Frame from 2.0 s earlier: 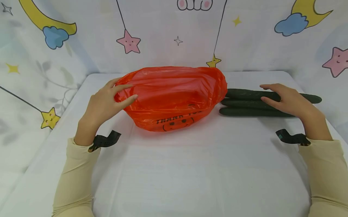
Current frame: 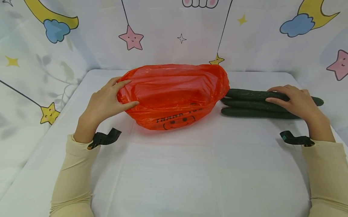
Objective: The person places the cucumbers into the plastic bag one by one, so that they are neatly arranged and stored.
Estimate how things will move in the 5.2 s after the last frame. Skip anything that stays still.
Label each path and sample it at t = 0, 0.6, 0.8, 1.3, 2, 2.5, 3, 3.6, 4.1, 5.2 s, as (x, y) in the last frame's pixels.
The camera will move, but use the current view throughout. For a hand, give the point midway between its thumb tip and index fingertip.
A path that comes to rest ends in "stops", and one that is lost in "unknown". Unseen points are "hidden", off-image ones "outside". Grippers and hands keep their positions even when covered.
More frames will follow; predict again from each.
dark green cucumber with a curved, tapered end: (272, 96) (275, 93) (277, 91) (280, 88) (281, 84) (279, 80) (273, 78) (253, 77) (242, 78) (207, 82)
right hand: (271, 95) (274, 90) (276, 89) (281, 85) (284, 82) (283, 78) (278, 77) (256, 77) (245, 79) (212, 82)

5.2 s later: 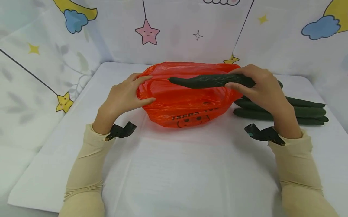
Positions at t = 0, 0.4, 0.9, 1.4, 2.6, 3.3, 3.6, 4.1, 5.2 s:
dark green cucumber with a curved, tapered end: (226, 80) (211, 83) (197, 87) (183, 91) (188, 92) (194, 93) (195, 96) (193, 100) (192, 106)
right hand: (231, 81) (217, 84) (201, 87) (189, 91) (193, 94) (198, 95) (198, 97) (196, 102) (192, 109)

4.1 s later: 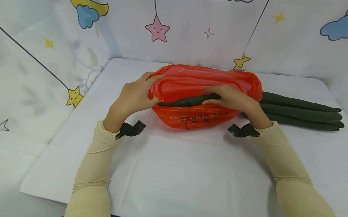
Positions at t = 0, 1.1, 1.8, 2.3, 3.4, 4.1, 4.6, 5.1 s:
dark green cucumber with a curved, tapered end: (202, 100) (201, 105) (199, 108) (201, 109) stops
right hand: (205, 102) (201, 108) (201, 109) (203, 110) (212, 111) (222, 111) (233, 111) (243, 109)

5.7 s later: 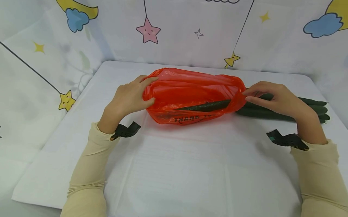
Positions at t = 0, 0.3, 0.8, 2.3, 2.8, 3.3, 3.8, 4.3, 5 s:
dark green cucumber with a thin stem: (279, 98) (279, 98) (279, 98) (279, 96) (279, 96) (278, 95) (279, 93) (276, 91) (282, 86)
right hand: (249, 99) (256, 95) (262, 91) (269, 94) (269, 94) (270, 93) (270, 91) (268, 88) (271, 84)

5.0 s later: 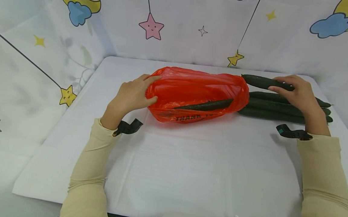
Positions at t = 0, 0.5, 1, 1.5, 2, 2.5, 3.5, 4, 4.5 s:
dark green cucumber with a thin stem: (286, 87) (286, 84) (285, 85) (276, 86) (262, 90) (252, 91) (229, 93) (214, 94) (202, 96)
right hand: (275, 84) (276, 81) (273, 81) (262, 86) (248, 90) (239, 93) (215, 95) (201, 98) (190, 101)

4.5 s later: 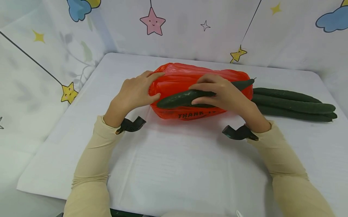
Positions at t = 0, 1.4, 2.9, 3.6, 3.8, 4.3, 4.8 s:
dark green cucumber with a thin stem: (206, 93) (198, 94) (198, 96) stops

